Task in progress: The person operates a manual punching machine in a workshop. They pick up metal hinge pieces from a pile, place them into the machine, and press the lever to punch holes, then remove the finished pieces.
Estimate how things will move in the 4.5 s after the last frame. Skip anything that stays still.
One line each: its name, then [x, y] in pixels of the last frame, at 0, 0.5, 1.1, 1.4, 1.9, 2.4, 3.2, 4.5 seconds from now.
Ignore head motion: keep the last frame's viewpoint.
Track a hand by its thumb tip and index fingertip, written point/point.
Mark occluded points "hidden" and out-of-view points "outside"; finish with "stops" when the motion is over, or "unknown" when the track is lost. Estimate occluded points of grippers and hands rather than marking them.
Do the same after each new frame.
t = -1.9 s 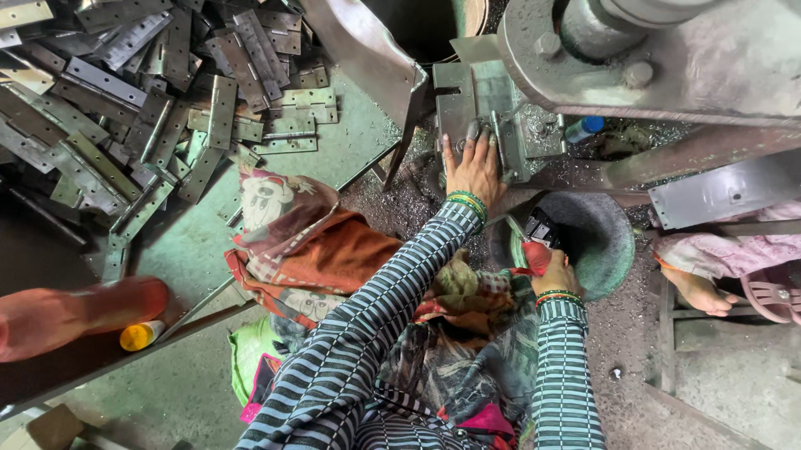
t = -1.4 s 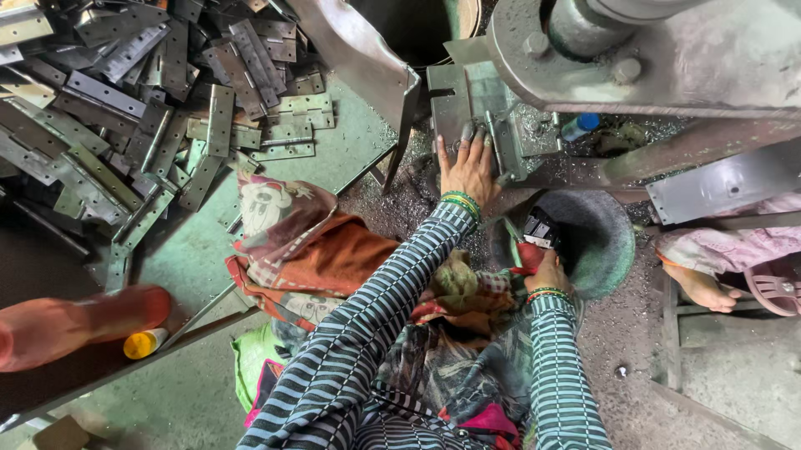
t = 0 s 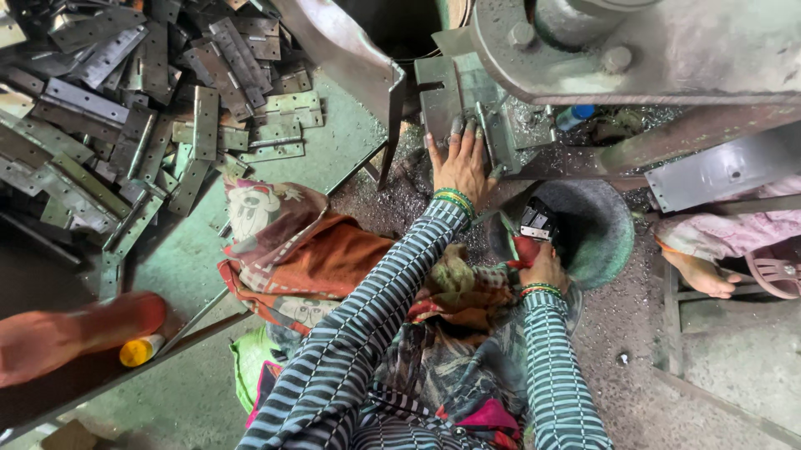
left hand: [494, 182]/[475, 133] [495, 180]/[474, 133] [490, 181]/[473, 135] [491, 180]/[476, 131] [495, 191]/[478, 141] [489, 186]/[475, 138] [484, 172]/[472, 125] [478, 175]/[472, 131]

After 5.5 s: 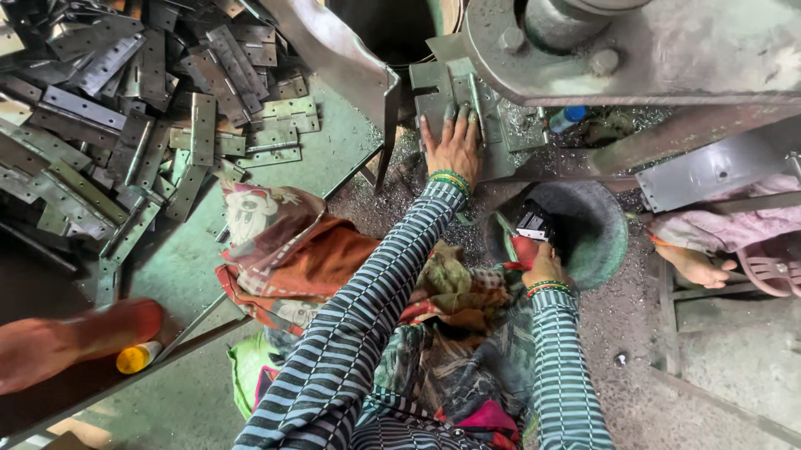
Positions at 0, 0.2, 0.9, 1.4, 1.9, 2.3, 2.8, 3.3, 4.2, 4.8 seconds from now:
left hand: [472, 154]/[470, 114] [475, 148]/[471, 112] [470, 141]/[470, 102] [469, 139]/[470, 101] [469, 137]/[470, 98] [465, 140]/[470, 100] stops

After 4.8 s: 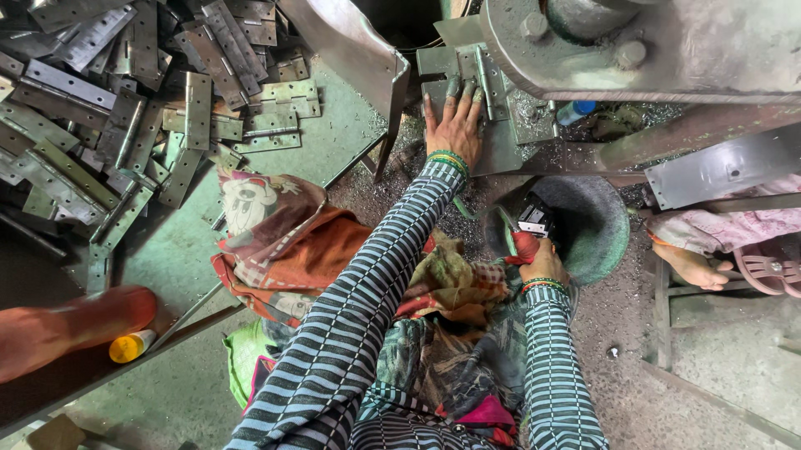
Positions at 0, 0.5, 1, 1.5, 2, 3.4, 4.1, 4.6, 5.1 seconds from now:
left hand: [475, 131]/[476, 95] [474, 131]/[477, 94] [470, 134]/[475, 94] [467, 112]/[473, 76] [462, 114]/[469, 80] [463, 128]/[471, 94] [464, 128]/[472, 90] [460, 135]/[469, 100] [460, 136]/[472, 101]

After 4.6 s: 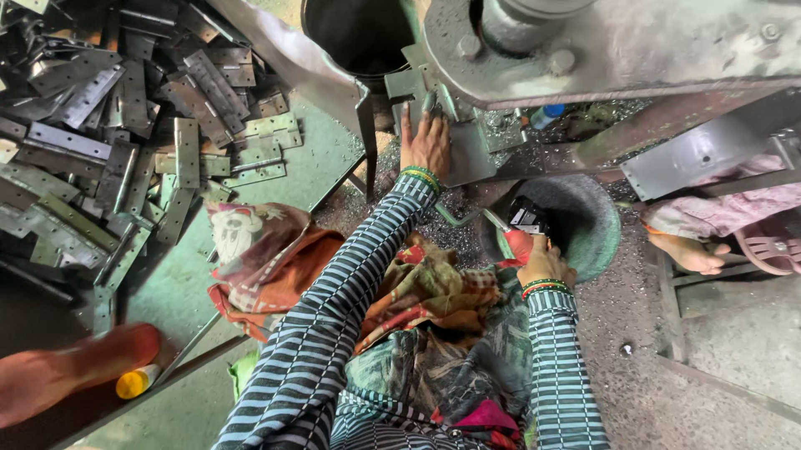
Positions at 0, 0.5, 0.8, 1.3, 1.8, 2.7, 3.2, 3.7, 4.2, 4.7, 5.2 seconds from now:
steel butt hinge: [446, 94] [443, 95] [442, 97] [442, 95] [465, 154] [480, 168] [479, 151] [462, 150] [447, 155] [438, 142] [446, 149]
bent metal lever with red grip: [519, 244] [514, 245] [514, 243] [509, 247] [516, 242] [515, 241] [513, 244] [513, 247] [496, 248] [491, 236] [498, 244]
left hand: [438, 149]/[444, 115] [438, 150]/[447, 116] [434, 155]/[443, 122] [437, 150]/[437, 107] [451, 190]/[457, 165] [457, 191]/[478, 152] [474, 151]/[477, 132] [455, 186]/[460, 148] [453, 177]/[437, 138] [445, 165]/[429, 129] [457, 179]/[436, 132]
right hand: [524, 270]/[538, 239] [519, 270]/[531, 240] [517, 273]/[531, 242] [513, 268]/[529, 237] [521, 268]/[535, 239] [521, 266]/[533, 237] [520, 266]/[533, 236] [515, 270]/[532, 243] [500, 270]/[518, 248] [500, 261]/[515, 241] [505, 267]/[519, 247]

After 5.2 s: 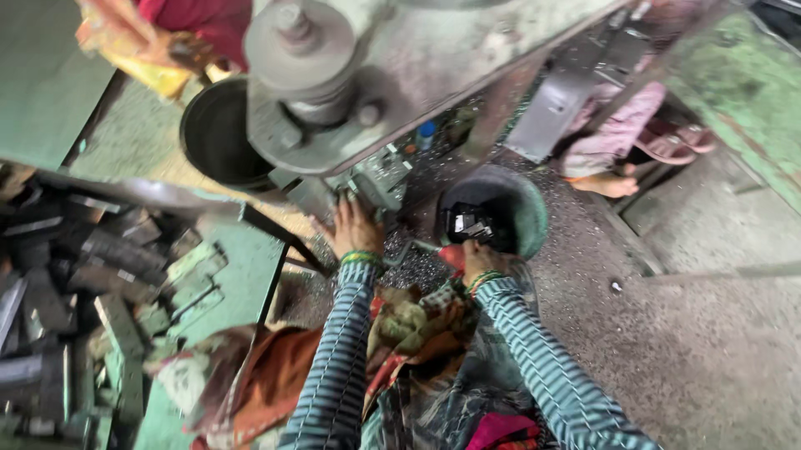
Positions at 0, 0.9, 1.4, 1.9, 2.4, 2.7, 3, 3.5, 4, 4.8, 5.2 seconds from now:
steel butt hinge: [363, 200] [366, 189] [356, 181] [351, 175] [350, 177] [356, 179] [351, 177] [354, 177] [354, 176] [354, 179] [348, 176]
bent metal lever with red grip: [452, 255] [459, 254] [463, 245] [463, 249] [461, 253] [463, 247] [462, 252] [461, 251] [466, 241] [460, 254] [465, 247]
left hand: [384, 219]/[347, 191] [384, 215]/[354, 188] [379, 212]/[349, 186] [370, 220]/[351, 186] [369, 222]/[351, 188] [370, 224]/[359, 191] [373, 224]/[359, 196] [375, 225]/[365, 197] [377, 228]/[368, 198] [380, 235]/[367, 202] [380, 219]/[360, 196]
right hand: [467, 271]/[470, 248] [473, 269]/[473, 240] [477, 268]/[478, 238] [477, 265]/[476, 235] [472, 270]/[474, 238] [476, 269]/[477, 236] [473, 271]/[475, 239] [471, 268]/[474, 235] stops

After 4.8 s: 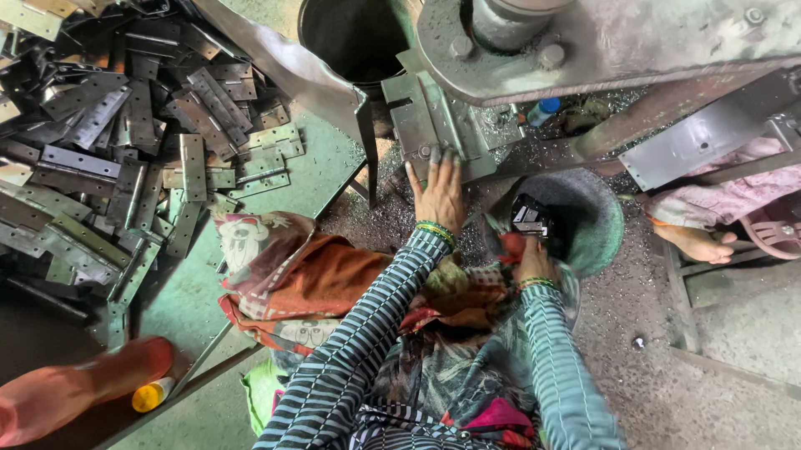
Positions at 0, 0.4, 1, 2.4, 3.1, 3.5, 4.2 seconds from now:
left hand: [450, 194]/[454, 156] [459, 178]/[450, 147] [452, 179]/[451, 141] [450, 178]/[451, 141] [451, 179]/[454, 141] [451, 177]/[451, 141] [450, 172]/[452, 140]

